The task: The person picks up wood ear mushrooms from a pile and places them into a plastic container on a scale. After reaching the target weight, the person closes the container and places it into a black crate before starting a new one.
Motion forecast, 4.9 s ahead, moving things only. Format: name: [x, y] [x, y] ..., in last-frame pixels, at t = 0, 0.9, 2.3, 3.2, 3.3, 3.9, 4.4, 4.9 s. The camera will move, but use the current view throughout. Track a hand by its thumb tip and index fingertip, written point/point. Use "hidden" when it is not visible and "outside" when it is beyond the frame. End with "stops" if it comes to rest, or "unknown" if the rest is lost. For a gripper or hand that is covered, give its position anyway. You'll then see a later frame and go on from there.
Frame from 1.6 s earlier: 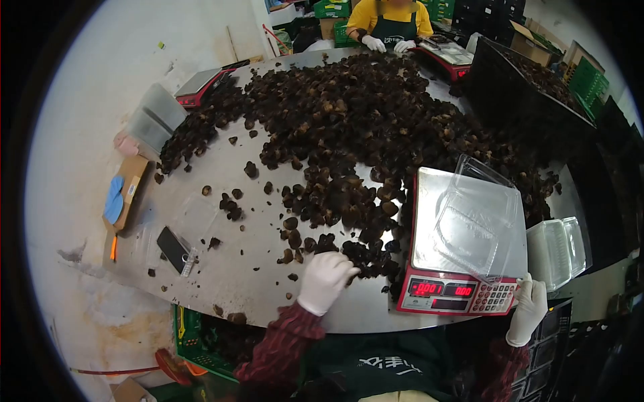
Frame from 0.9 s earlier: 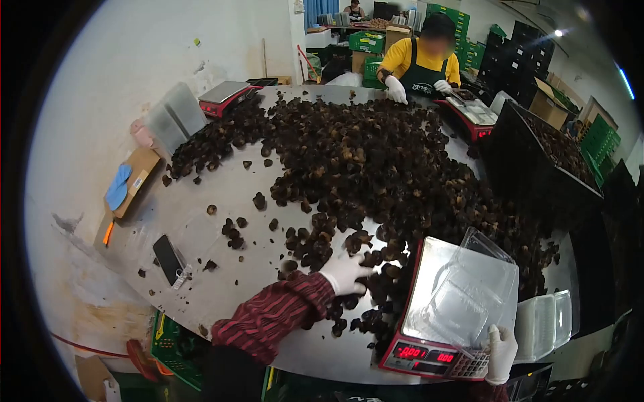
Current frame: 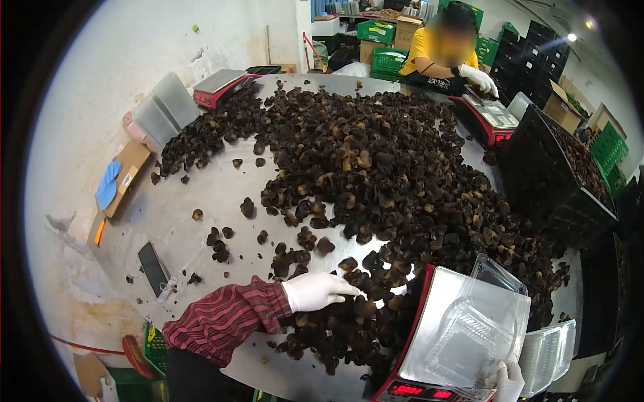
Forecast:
left hand: [342, 296]/[354, 290] [317, 280]/[335, 278] [352, 280]/[357, 265] [281, 309]/[286, 295] [327, 279]/[333, 266] [249, 309]/[255, 304] [331, 322]/[330, 309] [252, 345]/[253, 338]
right hand: [503, 365]/[499, 362] [496, 371]/[496, 367] [505, 397]/[500, 397] [504, 376]/[500, 377] [505, 377]/[501, 378] [506, 377]/[503, 377] [494, 378]/[489, 377] [486, 379]/[487, 376]

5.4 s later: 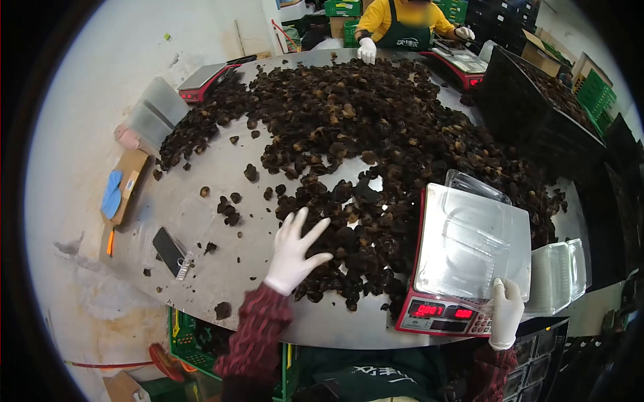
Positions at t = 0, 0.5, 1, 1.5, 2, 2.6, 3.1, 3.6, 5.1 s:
clear plastic clamshell container: [473, 239] [466, 236] [452, 229] [451, 238] stops
handful of wood ear mushrooms: [310, 223] [312, 214] [464, 260] [451, 262] [451, 262] [451, 262] hidden hidden hidden
handful of wood ear mushrooms: hidden hidden hidden [331, 195] [391, 218] [452, 254] [452, 254] [452, 254] hidden
small bunch of wood ear mushrooms: hidden hidden hidden hidden hidden hidden [299, 300] [295, 292] [466, 253]
left hand: [324, 258]/[321, 225] [324, 210]/[321, 205] [464, 283]/[482, 262] [334, 203]/[335, 180] [405, 213]/[405, 205] [371, 282]/[372, 249] [289, 314]/[295, 302] [296, 298]/[299, 293] [459, 266]/[469, 239]
right hand: [498, 282]/[497, 281] [499, 278]/[493, 281] [487, 274]/[487, 273] [496, 274]/[495, 272] [488, 273]/[490, 269] [494, 295]/[498, 288] [348, 271]/[380, 240] [344, 290]/[346, 265] [481, 287]/[492, 286]

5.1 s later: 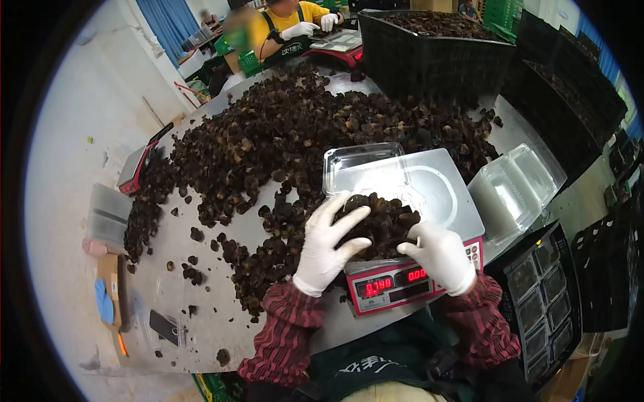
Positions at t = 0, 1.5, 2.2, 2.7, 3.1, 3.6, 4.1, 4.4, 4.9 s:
clear plastic clamshell container: [372, 206] [528, 281] hidden hidden hidden hidden hidden hidden hidden
clear plastic clamshell container: hidden hidden hidden [510, 184] [510, 186] [414, 195] [375, 203] [372, 205] [375, 212]
handful of wood ear mushrooms: hidden hidden hidden [271, 225] [271, 225] [274, 229] [368, 217] [368, 224] [373, 238]
left hand: [364, 237]/[361, 209] [373, 294]/[378, 290] [358, 313]/[363, 304] [310, 262]/[306, 236] [310, 235]/[300, 208] [284, 231]/[281, 223] [377, 241]/[380, 234] [368, 257]/[381, 239] [301, 276]/[302, 265]
right hand: [404, 246]/[418, 240] [571, 283]/[565, 290] [542, 205]/[539, 212] [502, 198]/[509, 200] [505, 194]/[512, 204] [438, 247]/[433, 241] [383, 273]/[385, 266] [384, 275]/[386, 265] [429, 225]/[433, 226]

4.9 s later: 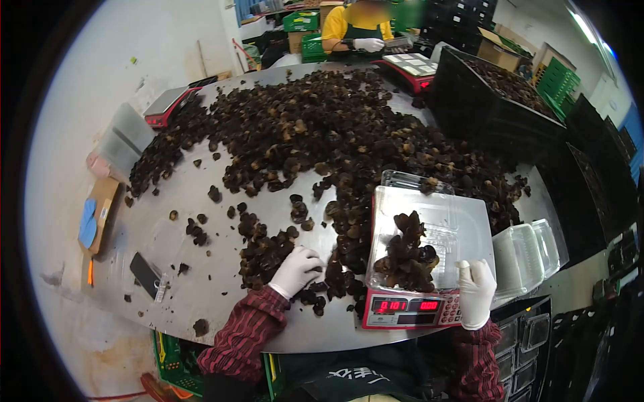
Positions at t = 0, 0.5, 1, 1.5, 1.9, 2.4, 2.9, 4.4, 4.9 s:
single brown wood ear mushroom: [431, 185] [431, 185] [431, 185] [459, 251] hidden hidden hidden hidden hidden
small bunch of wood ear mushrooms: hidden hidden hidden [305, 253] [400, 256] [400, 258] hidden hidden hidden
small bunch of wood ear mushrooms: hidden hidden hidden hidden hidden [301, 209] [375, 233] hidden hidden
left hand: [318, 274]/[323, 264] [409, 247]/[417, 235] [433, 299]/[445, 265] [310, 260]/[316, 250] [403, 273]/[415, 247] [312, 229]/[312, 202] [382, 246]/[392, 232] [441, 267]/[451, 249] [331, 265]/[339, 249]
right hand: [462, 264]/[465, 266] [450, 201]/[455, 191] [437, 182]/[440, 183] [466, 249]/[465, 243] [460, 261]/[459, 250] [487, 277]/[479, 274] [478, 278]/[471, 275] [464, 274]/[466, 261] [475, 276]/[474, 267]

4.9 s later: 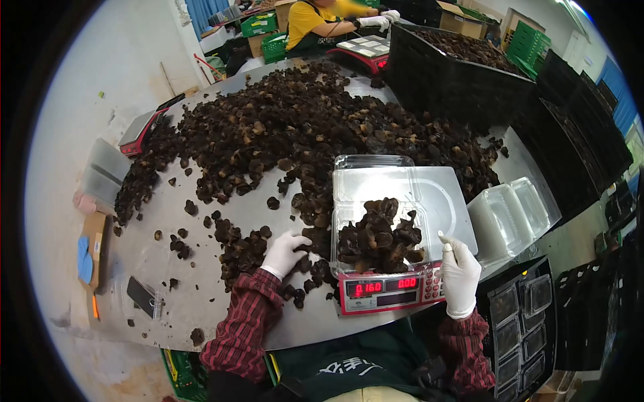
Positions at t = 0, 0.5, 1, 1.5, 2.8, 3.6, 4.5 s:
clear plastic clamshell container: [378, 219] [378, 219] [377, 219] [384, 233] [510, 307] hidden hidden
clear plastic clamshell container: hidden hidden hidden hidden hidden [508, 212] [391, 208]
small bunch of wood ear mushrooms: [310, 244] [396, 204] [411, 223] hidden hidden hidden hidden
handful of wood ear mushrooms: hidden hidden hidden hidden hidden [239, 255] [243, 240]
left hand: [304, 257]/[309, 239] [383, 231]/[390, 218] [336, 183]/[330, 168] [336, 255]/[332, 228] [393, 315]/[393, 277] [286, 296]/[284, 282] [248, 238]/[246, 232]
right hand: [446, 246]/[444, 237] [441, 247]/[438, 239] [442, 251]/[439, 249] [455, 247]/[421, 276] [552, 329]/[549, 329] [509, 232]/[515, 230] [394, 274]/[407, 260]

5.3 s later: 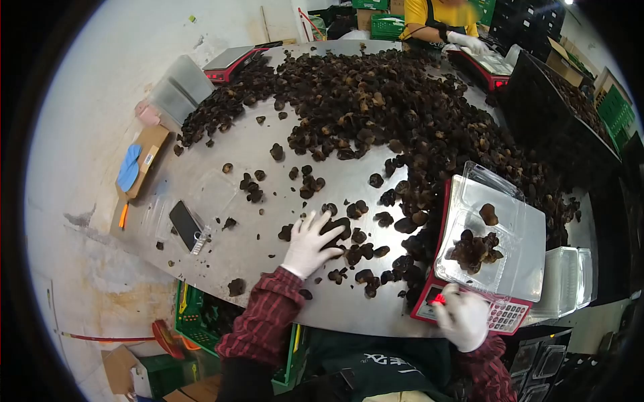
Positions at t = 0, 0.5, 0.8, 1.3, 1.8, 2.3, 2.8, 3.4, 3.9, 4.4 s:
handful of wood ear mushrooms: [311, 185] [308, 182] [336, 197] [355, 150] [348, 189] [502, 236] [499, 257] [481, 253] stops
small bunch of wood ear mushrooms: hidden [371, 277] [382, 285] [383, 286] [378, 299] [509, 268] [534, 275] [512, 254] stops
left hand: [334, 241]/[337, 225] [304, 188]/[304, 180] [336, 206]/[337, 198] [353, 159]/[349, 143] [345, 198]/[350, 183] [501, 256]/[523, 245] [521, 280]/[538, 259] [259, 311]/[260, 304] [321, 238]/[325, 229] [307, 267]/[311, 262]
right hand: [433, 307]/[447, 292] [364, 281]/[385, 268] [371, 281]/[379, 280] [371, 280]/[377, 279] [376, 292]/[388, 274] [509, 275]/[538, 249] [531, 273]/[549, 266] [380, 305]/[390, 288] [365, 262]/[378, 247] [355, 262]/[351, 251]

